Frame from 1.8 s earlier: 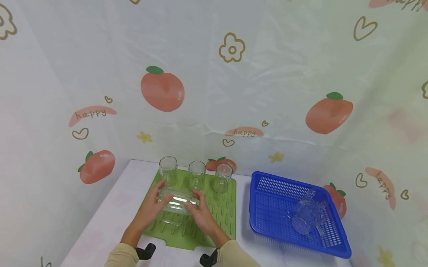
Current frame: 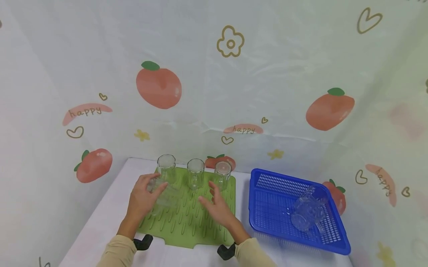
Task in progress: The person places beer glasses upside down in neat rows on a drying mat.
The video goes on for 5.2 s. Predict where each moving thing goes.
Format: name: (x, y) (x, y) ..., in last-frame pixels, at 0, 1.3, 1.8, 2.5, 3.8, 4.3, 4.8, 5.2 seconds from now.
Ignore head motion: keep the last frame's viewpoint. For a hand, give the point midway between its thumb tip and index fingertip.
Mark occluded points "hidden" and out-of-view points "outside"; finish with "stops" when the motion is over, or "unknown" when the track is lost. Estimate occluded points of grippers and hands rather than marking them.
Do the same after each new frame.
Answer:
left hand: (160, 181) (166, 190) (166, 190) (156, 184) (144, 200) (142, 204) stops
right hand: (203, 190) (219, 185) (230, 185) unknown

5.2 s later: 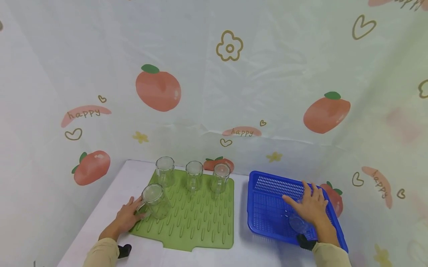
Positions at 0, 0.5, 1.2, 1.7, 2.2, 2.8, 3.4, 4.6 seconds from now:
clear glass beer mug: (302, 221) (302, 221) (302, 221) (302, 221) (303, 219) (304, 219) (309, 220) (298, 211)
right hand: (294, 191) (293, 195) (293, 198) (301, 203) (305, 208) (307, 207) (311, 206) (298, 196)

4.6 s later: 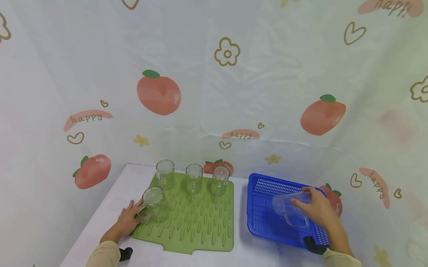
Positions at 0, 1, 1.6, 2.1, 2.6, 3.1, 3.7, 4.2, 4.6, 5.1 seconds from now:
clear glass beer mug: (292, 204) (269, 186) (257, 182) (247, 182) (233, 185) (220, 190) (212, 196) (207, 200) (205, 202) (201, 202)
left hand: (141, 210) (141, 210) (142, 210) (142, 210) (141, 210) (141, 210) (136, 208) (126, 193) (135, 181) (159, 179)
right hand: (296, 197) (281, 181) (272, 177) (262, 178) (249, 180) (234, 184) (227, 189) (222, 192) (220, 194) (215, 194)

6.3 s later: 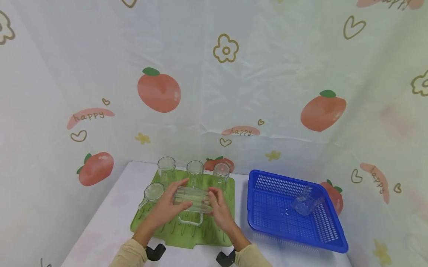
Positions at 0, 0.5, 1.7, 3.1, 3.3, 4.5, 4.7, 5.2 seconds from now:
left hand: (188, 192) (187, 194) (198, 197) (202, 198) (203, 197) (168, 178) (162, 178) (151, 189)
right hand: (207, 192) (202, 197) (212, 197) (226, 195) (229, 194) (251, 183) (257, 182) (269, 183)

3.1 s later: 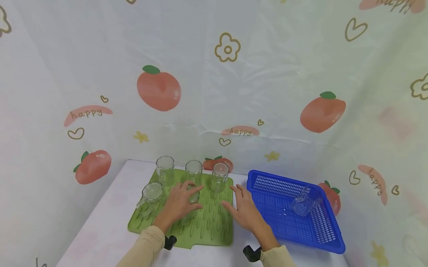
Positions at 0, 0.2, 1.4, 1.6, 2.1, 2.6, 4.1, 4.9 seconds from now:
left hand: (201, 198) (201, 197) (167, 177) (161, 178) (149, 188) (145, 198) (144, 217) (144, 217)
right hand: (225, 195) (228, 194) (250, 183) (256, 183) (268, 184) (277, 185) (297, 181) (302, 185)

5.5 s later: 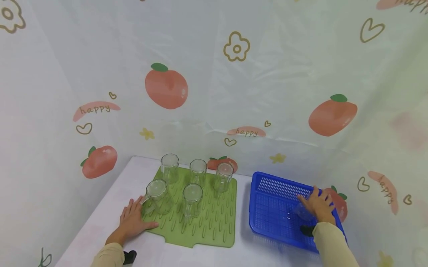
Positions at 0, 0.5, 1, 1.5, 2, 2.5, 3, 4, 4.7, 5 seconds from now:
clear glass beer mug: (306, 208) (305, 208) (305, 210) (302, 212) (297, 205) (291, 199) (284, 195) (270, 191) (260, 189) (256, 189)
right hand: (308, 193) (310, 195) (309, 197) (305, 198) (300, 192) (294, 189) (287, 186) (276, 181) (268, 178) (265, 178)

